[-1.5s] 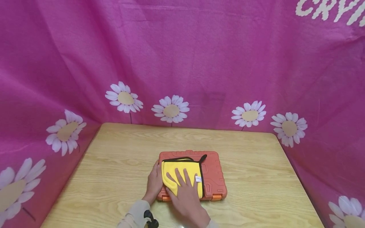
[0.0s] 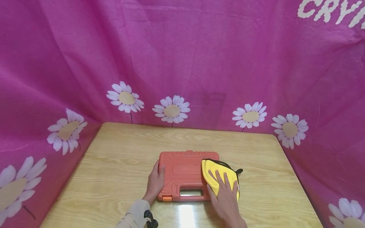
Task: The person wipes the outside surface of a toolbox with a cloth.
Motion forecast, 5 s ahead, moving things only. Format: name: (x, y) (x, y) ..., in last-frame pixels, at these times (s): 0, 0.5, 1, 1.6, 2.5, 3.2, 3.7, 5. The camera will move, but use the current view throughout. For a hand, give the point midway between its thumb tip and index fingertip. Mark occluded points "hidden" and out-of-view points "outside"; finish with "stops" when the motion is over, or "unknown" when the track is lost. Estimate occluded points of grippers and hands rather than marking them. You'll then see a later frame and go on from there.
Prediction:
yellow cloth with black trim: (220, 179) (194, 184) (178, 192) (191, 193) (214, 195) (224, 197) (235, 195) (295, 182)
right hand: (209, 175) (184, 181) (166, 205) (180, 206) (204, 203) (217, 201) (239, 189) (292, 176)

